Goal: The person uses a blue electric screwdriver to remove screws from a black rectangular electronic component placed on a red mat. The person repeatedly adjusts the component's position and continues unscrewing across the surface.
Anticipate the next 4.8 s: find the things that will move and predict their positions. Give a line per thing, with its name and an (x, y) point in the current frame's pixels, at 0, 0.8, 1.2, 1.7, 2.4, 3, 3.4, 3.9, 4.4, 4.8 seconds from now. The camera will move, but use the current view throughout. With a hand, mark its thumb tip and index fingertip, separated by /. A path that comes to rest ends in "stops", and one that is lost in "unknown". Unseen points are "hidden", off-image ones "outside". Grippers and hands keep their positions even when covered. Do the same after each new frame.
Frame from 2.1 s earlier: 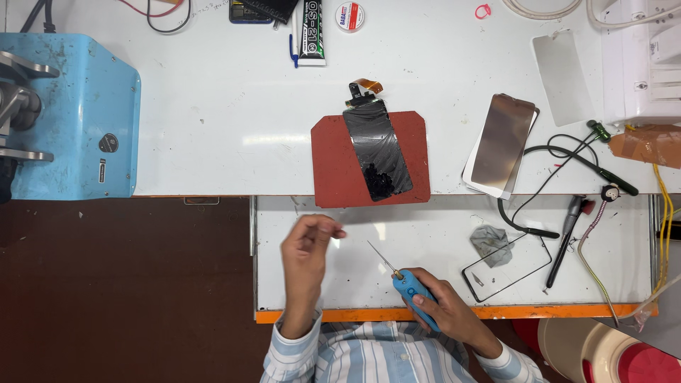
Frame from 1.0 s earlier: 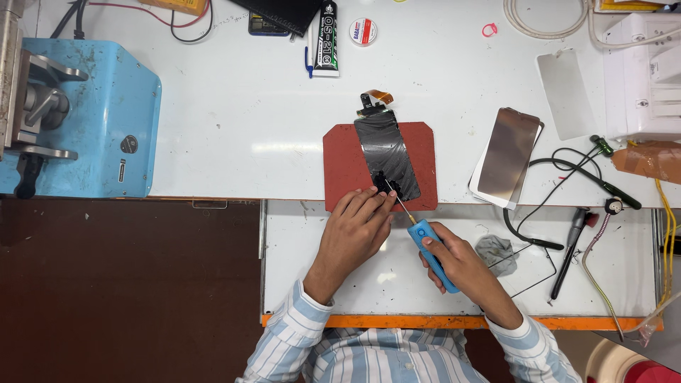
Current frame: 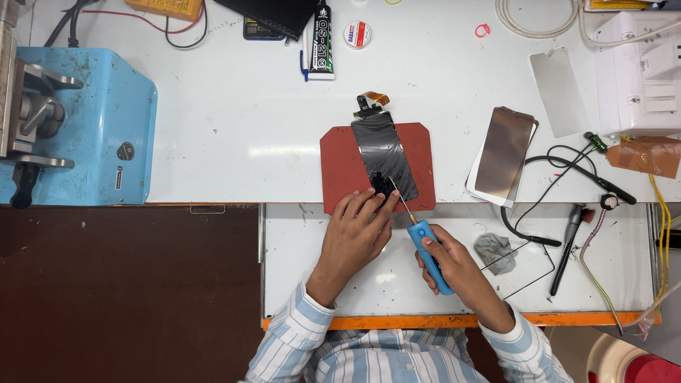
blue electric screwdriver: (431, 256) (425, 261) (428, 263) (428, 266) (420, 266) (416, 268) (413, 270) (402, 274) (402, 277) (401, 281)
left hand: (390, 221)/(395, 196) (392, 224)/(399, 197) (393, 229)/(396, 198) (391, 231)/(398, 202) (388, 230)/(392, 198) (389, 230)/(392, 198) (387, 230)/(391, 198) (384, 228)/(392, 198) (382, 228)/(393, 198) (382, 233)/(391, 204)
right hand: (425, 240)/(413, 241) (421, 244)/(406, 241) (426, 247)/(411, 245) (422, 249)/(407, 250) (417, 250)/(402, 244) (416, 248)/(402, 251) (414, 250)/(399, 252) (409, 253)/(393, 260) (408, 257)/(390, 262) (407, 262)/(389, 265)

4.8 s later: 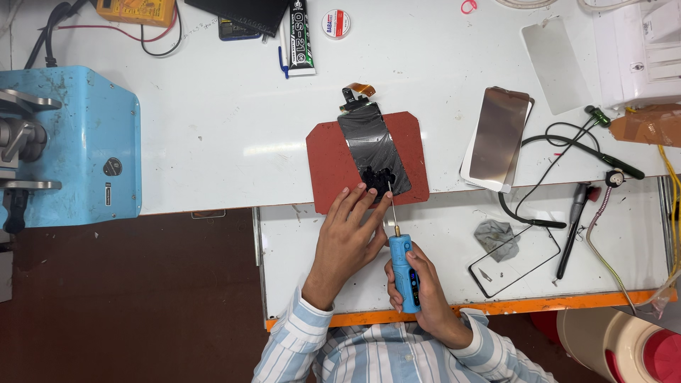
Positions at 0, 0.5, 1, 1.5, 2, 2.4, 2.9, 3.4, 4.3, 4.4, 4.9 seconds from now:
left hand: (382, 225)/(389, 196) (384, 229)/(389, 196) (381, 227)/(389, 196) (378, 226)/(389, 197) (383, 229)/(394, 198) (383, 231)/(395, 202) (384, 232)/(394, 203) (386, 233)/(397, 201) (389, 231)/(400, 199) stops
right hand: (409, 252)/(391, 257) (410, 251)/(392, 260) (410, 252)/(390, 275) (409, 252)/(388, 276) (412, 253)/(390, 279) (412, 254)/(392, 281) (414, 256)/(395, 283) (415, 257)/(394, 284) (418, 252)/(388, 247) (419, 252)/(389, 247) (425, 247)/(394, 241)

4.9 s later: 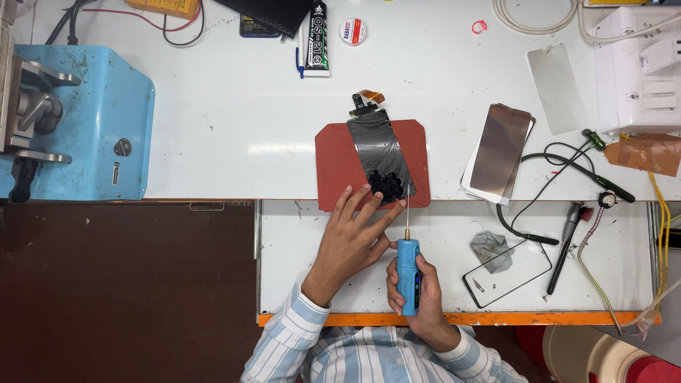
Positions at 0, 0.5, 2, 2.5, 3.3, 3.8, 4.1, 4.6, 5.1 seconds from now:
blue electric screwdriver: (408, 277) (414, 272) (430, 280) (431, 287) (449, 274) (435, 266) (435, 266) stops
left hand: (389, 236)/(404, 206) (390, 234)/(403, 204) (402, 217)/(402, 216) (404, 219)/(401, 221) (380, 286)/(372, 280) (395, 220)/(401, 196) (397, 225)/(400, 198) (397, 227)/(401, 197) (398, 231)/(408, 199)
right hand: (420, 255)/(390, 248) (424, 250)/(394, 243) (431, 269)/(410, 256) (434, 278)/(413, 267) (452, 257)/(429, 250) (431, 245)/(414, 245) (432, 246)/(415, 247) (430, 246)/(416, 248) (430, 247)/(412, 244)

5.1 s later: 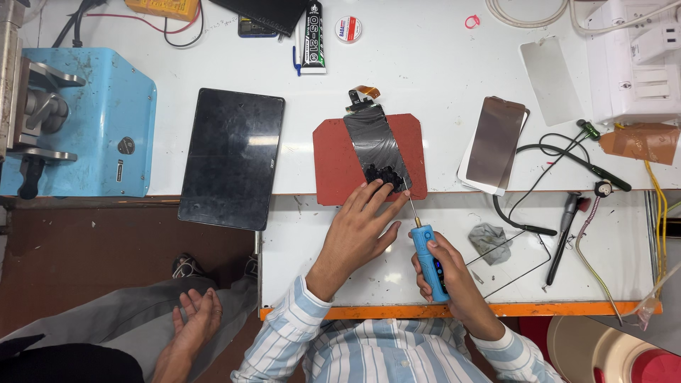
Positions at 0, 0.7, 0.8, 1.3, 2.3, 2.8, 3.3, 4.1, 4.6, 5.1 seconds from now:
blue electric screwdriver: (430, 263) (429, 266) (429, 267) (430, 268) (428, 267) (427, 267) (429, 267) (403, 277) (392, 276) (429, 268)
left hand: (397, 226)/(407, 194) (396, 229)/(403, 198) (397, 228)/(403, 198) (393, 230)/(400, 201) (390, 230)/(400, 199) (390, 230)/(403, 198) (394, 230)/(408, 198) (388, 230)/(398, 199) (382, 232)/(396, 201) (370, 216)/(386, 198)
right hand: (430, 242)/(412, 239) (428, 247)/(412, 246) (428, 247)/(412, 247) (427, 250)/(413, 252) (427, 249)/(411, 248) (427, 249)/(413, 249) (429, 247)/(414, 246) (412, 255)/(393, 263) (405, 254)/(382, 275) (444, 252)/(420, 236)

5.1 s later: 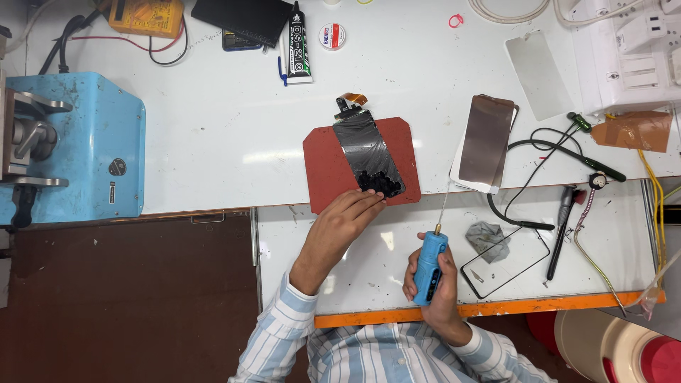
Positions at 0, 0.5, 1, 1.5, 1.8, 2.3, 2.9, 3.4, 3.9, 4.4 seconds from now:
blue electric screwdriver: (429, 268) (425, 271) (421, 266) (418, 284) (415, 302) (453, 242) (449, 240) (453, 235) stops
black phone display panel with flex cable: (368, 156) (371, 155) (364, 174) stops
left hand: (367, 220)/(382, 201) (358, 191)/(382, 142) (383, 198)/(366, 150) (402, 220)/(406, 219) (290, 248)/(293, 258) (392, 215)/(397, 190) (411, 212)/(412, 182) (413, 212)/(414, 181) (414, 214)/(417, 181) (416, 217)/(418, 182)
right hand: (443, 252)/(418, 237) (436, 255)/(412, 241) (432, 250)/(407, 235) (426, 273)/(395, 259) (414, 298)/(394, 285) (445, 227)/(438, 223) (440, 224)/(432, 226) (443, 219)/(436, 218) (445, 219)/(440, 216) (445, 217)/(438, 210)

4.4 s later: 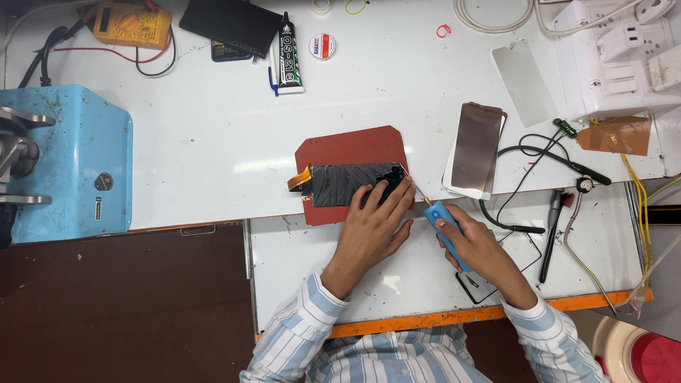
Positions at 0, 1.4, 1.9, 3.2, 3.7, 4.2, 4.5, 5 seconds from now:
blue electric screwdriver: (449, 236) (441, 237) (439, 239) (436, 260) (434, 260) (434, 257) (434, 257) (430, 251)
black phone display panel with flex cable: (358, 184) (351, 190) (361, 159) (357, 167) stops
left hand: (409, 223)/(411, 189) (377, 214)/(388, 198) (360, 210)/(372, 203) (378, 232)/(390, 211) (379, 232)/(392, 210) (381, 233)/(395, 210) stops
right hand: (438, 222)/(431, 215) (441, 228)/(429, 214) (438, 232)/(425, 216) (423, 255)/(421, 243) (420, 253)/(421, 242) (422, 252)/(422, 243) (422, 251)/(423, 243) (419, 246)/(419, 235)

